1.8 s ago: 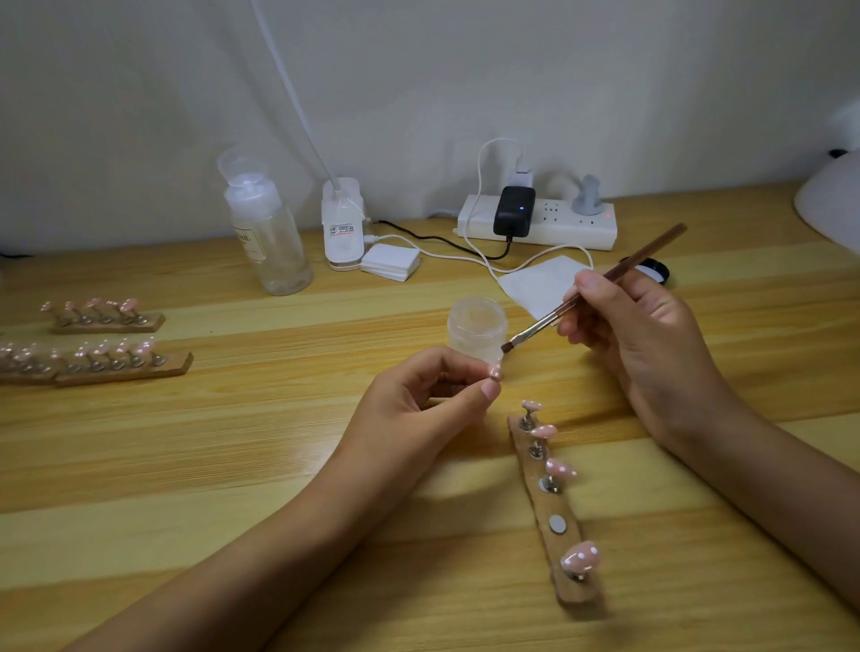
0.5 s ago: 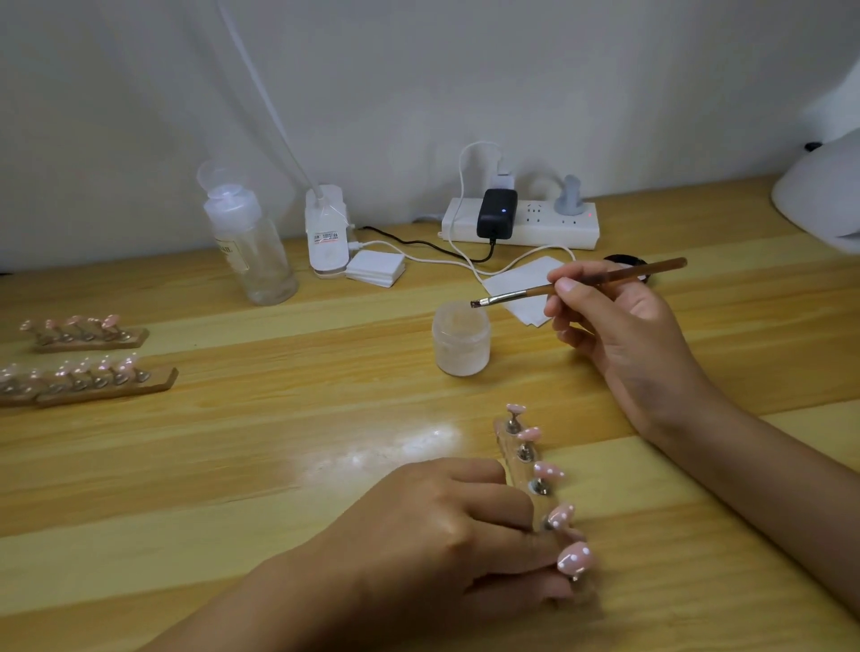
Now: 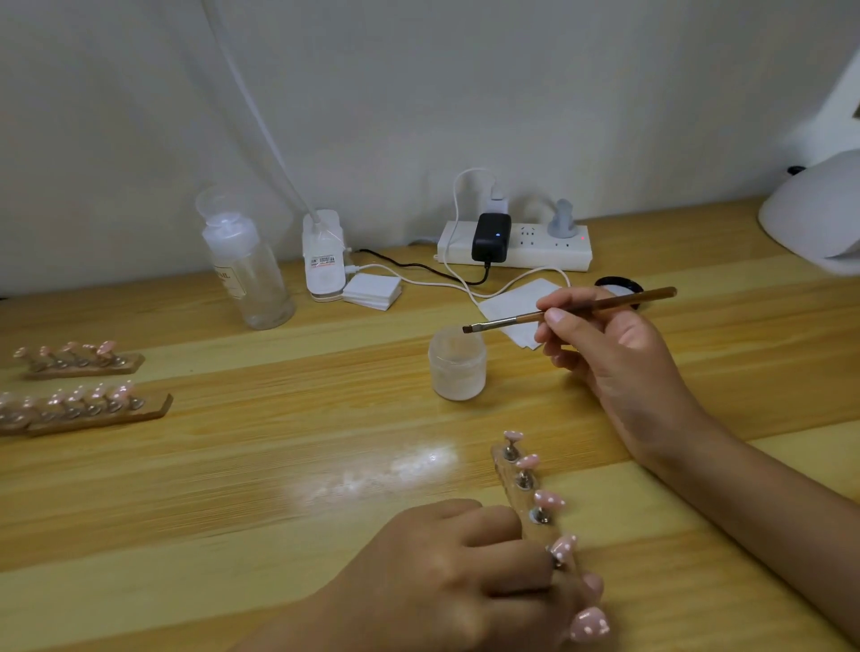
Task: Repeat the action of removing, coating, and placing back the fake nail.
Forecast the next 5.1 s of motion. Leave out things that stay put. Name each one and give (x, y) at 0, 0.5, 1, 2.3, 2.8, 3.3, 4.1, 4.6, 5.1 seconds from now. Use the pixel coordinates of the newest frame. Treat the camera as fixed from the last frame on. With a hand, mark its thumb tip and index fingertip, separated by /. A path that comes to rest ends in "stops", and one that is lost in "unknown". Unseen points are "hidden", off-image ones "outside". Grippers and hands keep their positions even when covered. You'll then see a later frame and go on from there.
brown-handled nail brush: (570, 311) (579, 312) (575, 329) (610, 311) (561, 328) (560, 338) (563, 336) (569, 321) (563, 336)
large pink dotted fake nail on metal stand: (587, 625) (435, 366) (410, 354) (419, 359) (463, 399) (462, 403) (457, 399) (453, 395) (462, 393)
left hand: (554, 572)/(554, 591) (445, 403)/(440, 402) (422, 368)/(432, 363) (430, 370)/(434, 379) (471, 413)/(480, 403) (469, 419)/(469, 420) (467, 416)/(463, 426) (461, 412)/(470, 406) (463, 409)/(471, 403)
right hand: (549, 313)/(540, 304) (550, 320)/(532, 305) (545, 336)/(520, 334) (578, 321)/(559, 324) (555, 326)/(541, 326) (555, 339)/(541, 343) (558, 342)/(538, 341) (560, 316)/(552, 319) (551, 331)/(542, 341)

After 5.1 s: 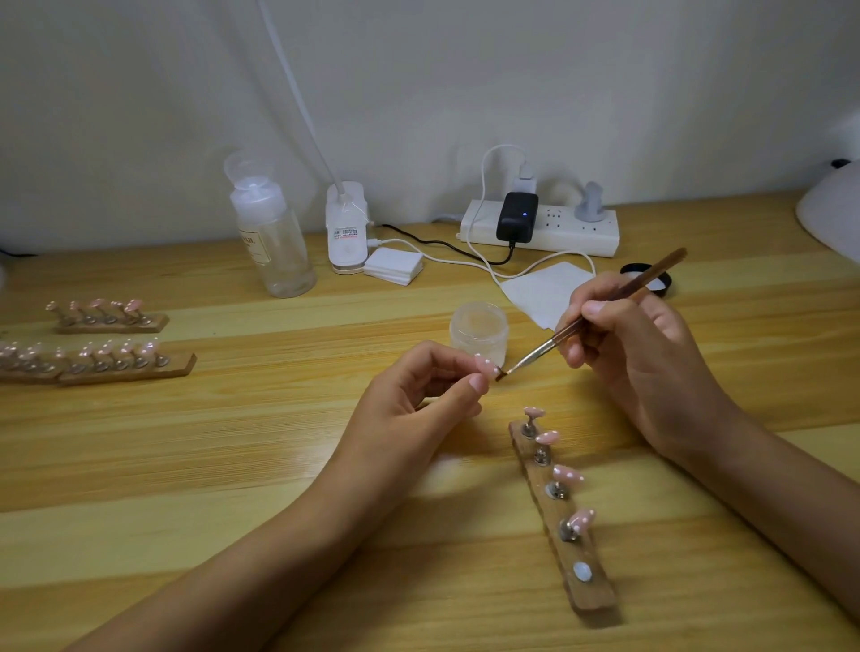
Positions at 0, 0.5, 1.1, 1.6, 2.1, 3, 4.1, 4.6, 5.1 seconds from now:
brown-handled nail brush: (593, 315) (586, 307) (588, 305) (594, 305) (589, 307) (606, 296) (597, 316) (607, 306) (625, 281)
large pink dotted fake nail on metal stand: (486, 366) (490, 374) (506, 391) (502, 389) (500, 389) (496, 371) (489, 375) (493, 374) (497, 377)
left hand: (486, 382)/(495, 376) (481, 386)/(493, 387) (497, 399)/(506, 401) (490, 395)/(501, 402) (493, 395)/(504, 401) (491, 390)/(498, 397) (492, 390)/(494, 396) (494, 391)/(494, 390) (494, 394)/(490, 397)
right hand: (579, 310)/(571, 318) (576, 289)/(568, 311) (571, 289)/(561, 306) (576, 290)/(568, 307) (574, 290)/(560, 307) (595, 282)/(579, 295) (589, 319)/(572, 320) (600, 297)/(588, 297) (602, 272)/(582, 275)

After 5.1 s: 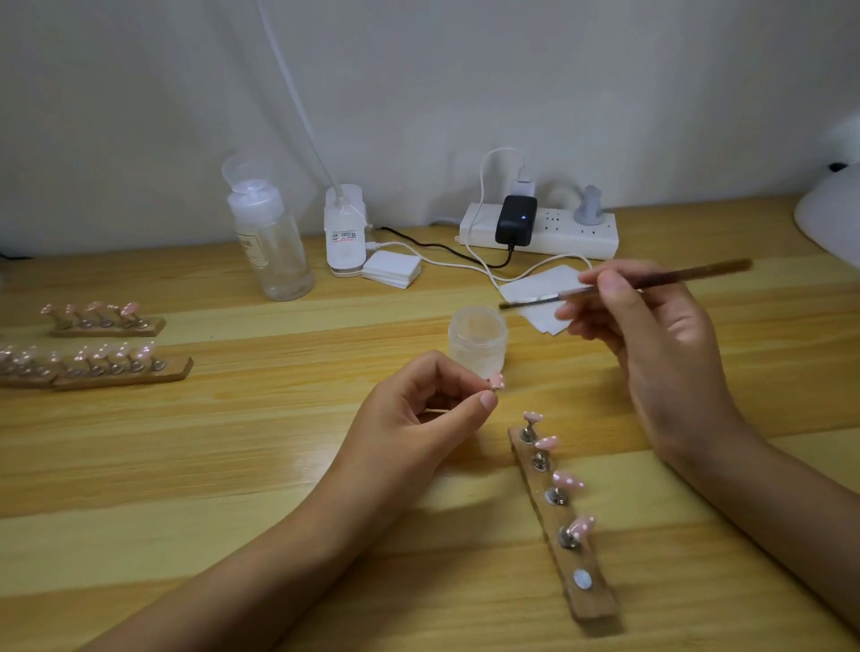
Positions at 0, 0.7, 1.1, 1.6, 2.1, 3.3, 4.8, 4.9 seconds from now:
brown-handled nail brush: (625, 285) (577, 331) (602, 365) (588, 349) (615, 308) (595, 357) (607, 327) (606, 329)
large pink dotted fake nail on metal stand: (496, 382) (511, 419) (628, 611) (598, 576) (611, 604) (459, 342) (502, 387) (504, 387)
small frosted gel jar: (477, 340) (477, 340) (477, 340) (477, 340) (477, 340) (509, 352) (480, 343) (480, 343)
left hand: (493, 399)/(490, 402) (536, 429)/(506, 435) (623, 585)/(582, 587) (608, 582)/(585, 580) (581, 572)/(602, 569) (460, 361)/(471, 359) (500, 407)/(499, 408) (502, 408)/(499, 411)
right hand: (602, 277)/(582, 279) (587, 349)/(554, 319) (605, 320)/(586, 303) (573, 343)/(574, 309) (619, 294)/(591, 271) (557, 352)/(529, 362) (601, 329)/(596, 330) (600, 332)/(592, 331)

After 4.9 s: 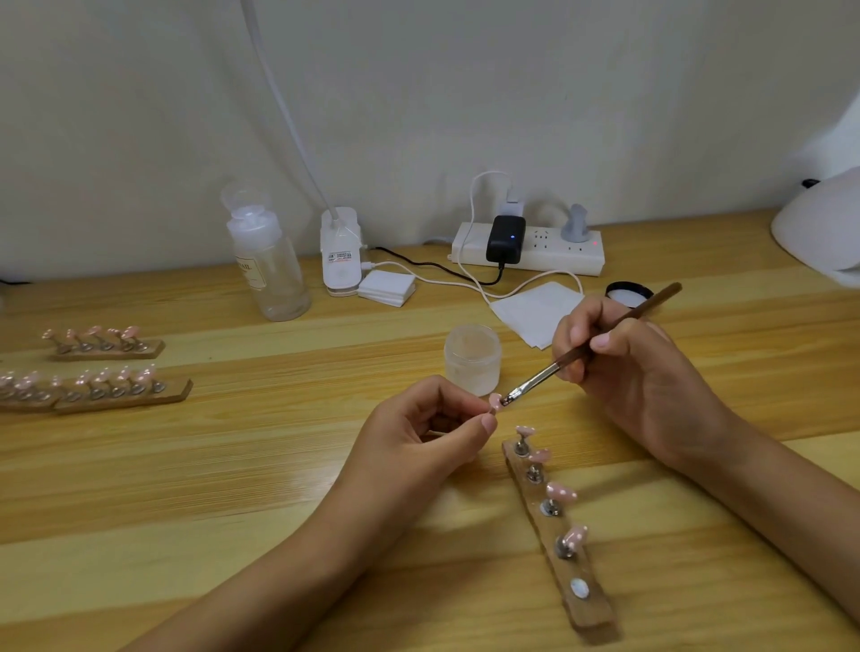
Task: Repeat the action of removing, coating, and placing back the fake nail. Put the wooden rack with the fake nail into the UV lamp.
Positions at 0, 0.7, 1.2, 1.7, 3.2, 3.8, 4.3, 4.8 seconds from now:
brown-handled nail brush: (591, 344) (601, 344) (574, 347) (583, 338) (590, 328) (597, 312) (586, 354) (574, 376)
large pink dotted fake nail on metal stand: (496, 402) (500, 408) (502, 410) (504, 412) (498, 402) (498, 414) (605, 599) (606, 596)
left hand: (494, 422)/(491, 425) (496, 427)/(499, 430) (498, 429)/(499, 428) (502, 431)/(505, 429) (496, 420)/(498, 417) (518, 427)/(512, 427) (586, 584)/(556, 589) (509, 415)/(521, 526)
right hand: (587, 347)/(578, 346) (584, 356)/(577, 359) (566, 326)/(557, 346) (573, 320)/(566, 337) (591, 300)/(566, 329) (571, 325)/(558, 282) (601, 370)/(550, 325) (653, 584)/(652, 597)

